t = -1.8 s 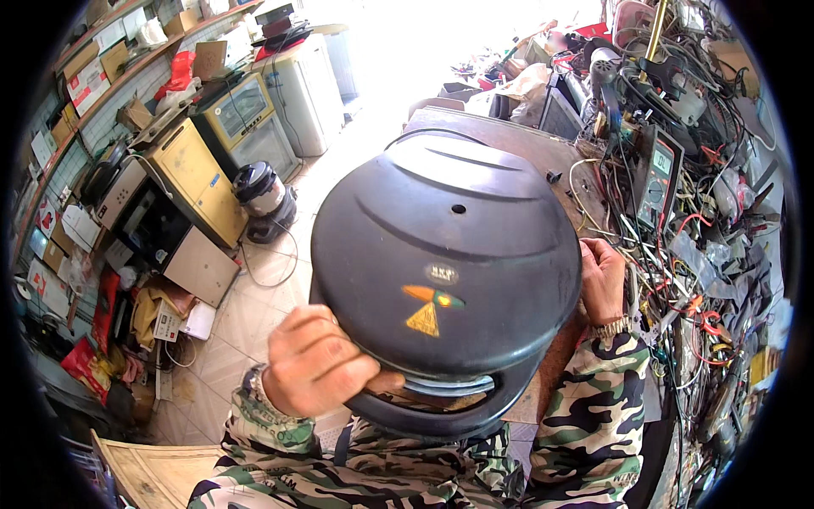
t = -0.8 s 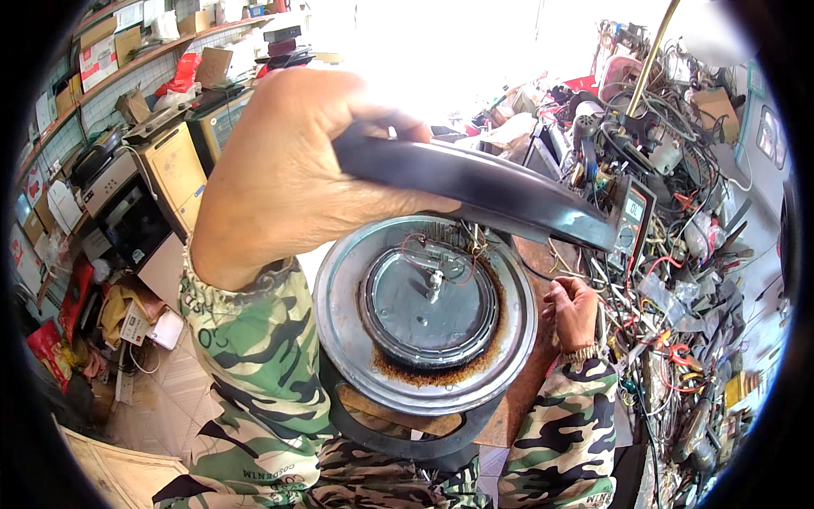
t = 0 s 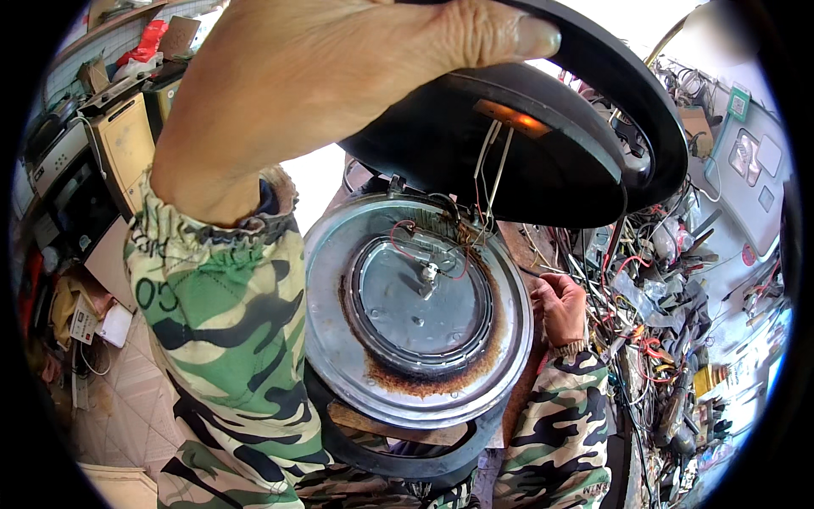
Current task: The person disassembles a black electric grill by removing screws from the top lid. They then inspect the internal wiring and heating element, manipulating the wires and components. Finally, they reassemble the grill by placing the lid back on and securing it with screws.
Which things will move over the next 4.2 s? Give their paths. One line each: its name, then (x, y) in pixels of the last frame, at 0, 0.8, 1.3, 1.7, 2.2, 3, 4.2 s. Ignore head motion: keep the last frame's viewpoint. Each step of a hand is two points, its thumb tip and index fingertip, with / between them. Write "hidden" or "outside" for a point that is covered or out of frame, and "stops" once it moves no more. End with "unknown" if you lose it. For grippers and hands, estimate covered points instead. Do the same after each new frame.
black grill lid with handle: (515, 127) (539, 134) (527, 127) (515, 132) (519, 122) (521, 134) (465, 128)
left hand: (581, 87)/(563, 67) (590, 100)/(573, 73) (577, 94)/(565, 74) (572, 85)/(570, 64) (555, 53)/(556, 29) (416, 14)/outside outside

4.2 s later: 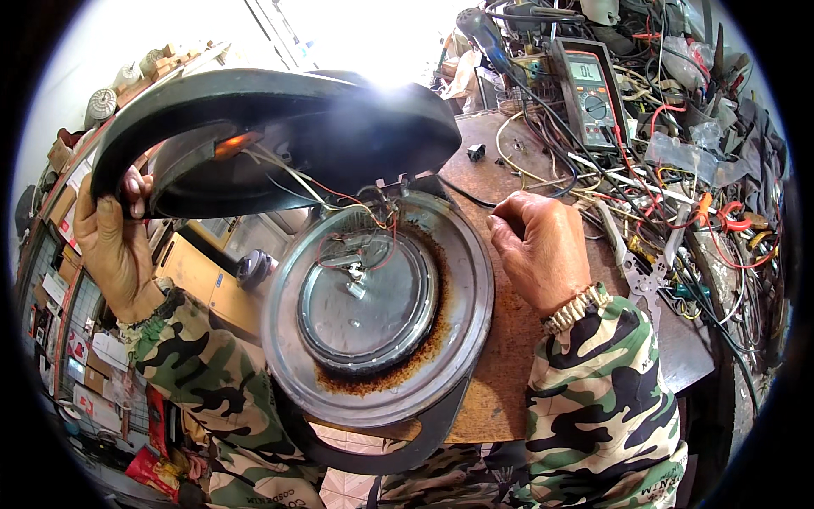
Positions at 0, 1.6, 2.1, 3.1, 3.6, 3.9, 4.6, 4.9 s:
black grill lid with handle: (286, 143) (170, 190) (252, 133) (163, 159) (176, 191) (159, 191) (156, 181) (155, 185)
bundle of white-sleeved and red wires: (318, 193) (318, 193) (318, 193) (318, 193) (334, 197) (326, 195) (302, 198) (286, 203)
left hand: (107, 197)/(117, 162) (126, 181)/(130, 135) (138, 202)/(141, 167) (144, 185)/(150, 146) (152, 180)/(154, 141) (141, 182)/(137, 147) stops
right hand: (496, 221)/(501, 220) (528, 222)/(534, 221) (538, 140)/(545, 136) (536, 139)/(541, 126) (446, 222)/(443, 213) (438, 216)/(439, 207) (431, 214)/(432, 206) (437, 187)/(439, 183)

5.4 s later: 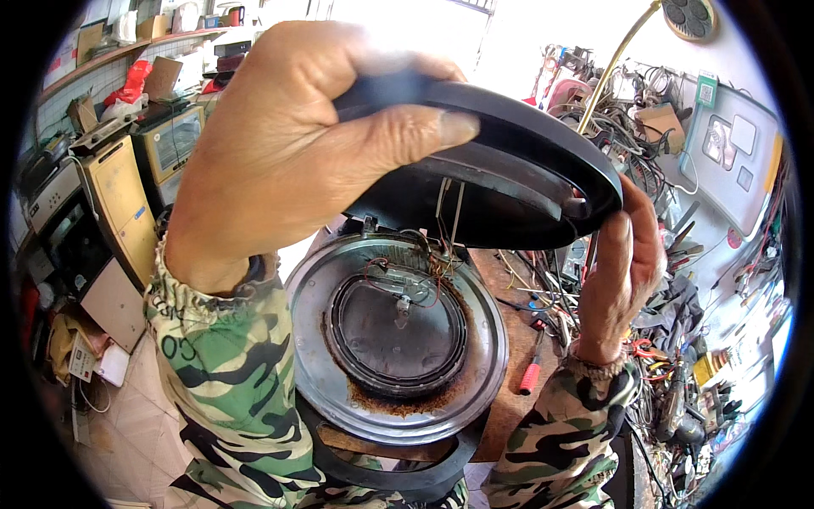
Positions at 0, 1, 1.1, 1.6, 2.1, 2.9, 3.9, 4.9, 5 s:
black grill lid with handle: (481, 168) (450, 164) (463, 177) (461, 168) (454, 164) (458, 170) (411, 305) (410, 316) (422, 310)
left hand: (449, 136)/(444, 96) (400, 246)/(391, 235) (415, 233)/(411, 224) (432, 223)/(441, 209) (425, 204)/(431, 200) (433, 186)/(427, 165) (327, 332)/(326, 305) (286, 362)/(285, 336) (296, 345)/(296, 318)
right hand: (616, 217)/(608, 175) (584, 202)/(583, 179) (588, 203)/(583, 181) (598, 202)/(593, 180) (597, 198)/(590, 177) (589, 202)/(585, 180) (478, 432)/(479, 422) (477, 460)/(487, 442) (490, 451)/(505, 428)

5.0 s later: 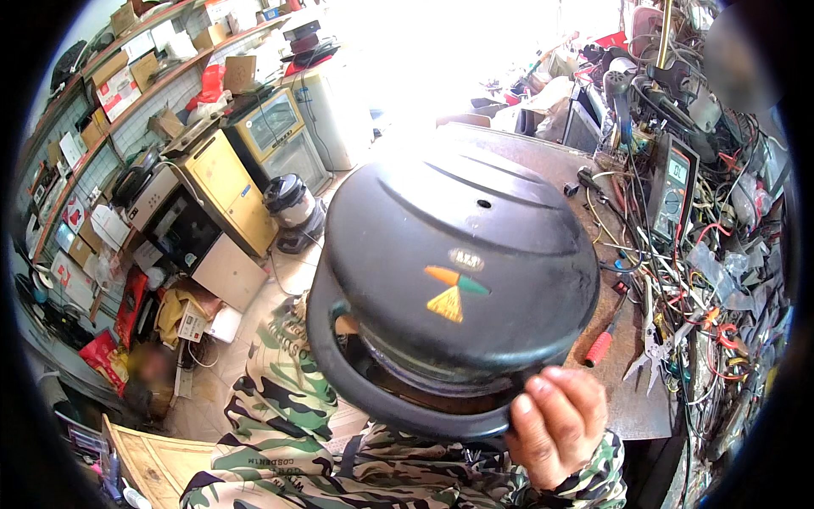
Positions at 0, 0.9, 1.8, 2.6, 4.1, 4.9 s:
black grill lid with handle: (458, 265) (483, 99) (502, 97) (495, 99) (502, 95) (503, 105)
bundle of white-sleeved and red wires: hidden (495, 165) (522, 163) (515, 165) (512, 164) (514, 181)
left hand: (358, 295)/(359, 271) (478, 132)/(479, 129) (479, 122)/(483, 119) (476, 117)/(476, 124) (476, 165)/(482, 153) (473, 202)/(475, 189)
right hand: (507, 422)/(519, 401) (619, 108)/(628, 84) (622, 103)/(632, 78) (618, 103)/(628, 80) (623, 102)/(627, 77) (621, 103)/(623, 75)

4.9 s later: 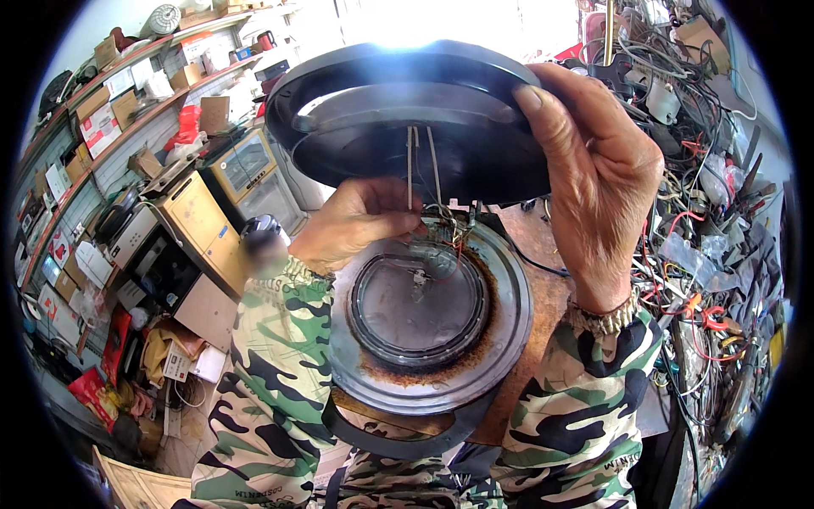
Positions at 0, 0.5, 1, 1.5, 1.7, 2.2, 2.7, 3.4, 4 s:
black grill lid with handle: (410, 125) (410, 122) (413, 121) (421, 119) (421, 119) (425, 119) (424, 119) (421, 120) (407, 127)
left hand: (416, 224)/(418, 211) (410, 221)/(416, 203) (412, 225)/(416, 209) (431, 257)/(438, 250) (430, 259)/(437, 252) (429, 257)/(433, 245) (426, 253)/(435, 240) (445, 239)/(448, 235) (424, 245)/(425, 242)

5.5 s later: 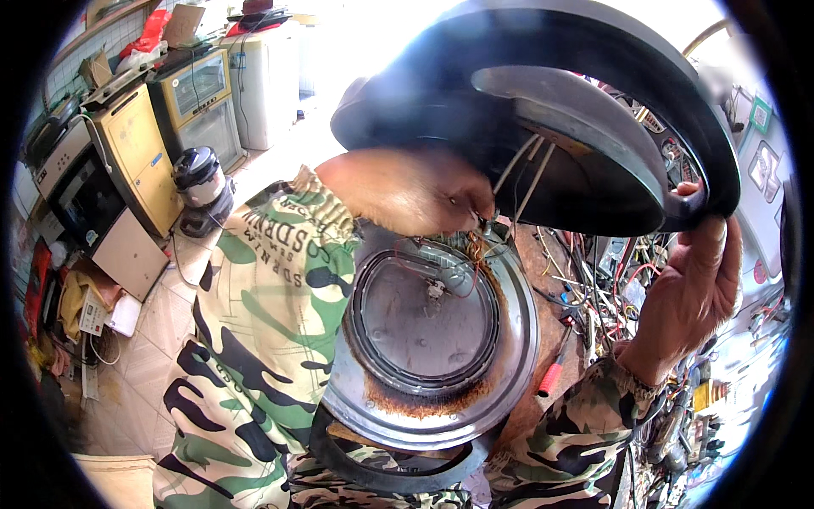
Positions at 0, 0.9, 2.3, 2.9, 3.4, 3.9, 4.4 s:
black grill lid with handle: (534, 121) (539, 121) (537, 124) (539, 125) (538, 124) (555, 134) (565, 152)
bundle of white-sleeved and red wires: (506, 201) (516, 203) (500, 204) (500, 206) (497, 203) (495, 210) (491, 206)
left hand: (473, 226)/(482, 219) (462, 222)/(470, 226) (456, 236)/(460, 232) (460, 231)/(467, 224) (467, 229)/(467, 227) (472, 270)/(475, 255) (490, 212)/(489, 197)
right hand: (718, 225)/(710, 188) (722, 226)/(712, 189) (723, 235)/(718, 197) (722, 232)/(716, 194) (722, 232)/(718, 193) (700, 223)/(701, 188) (673, 207)/(681, 183)

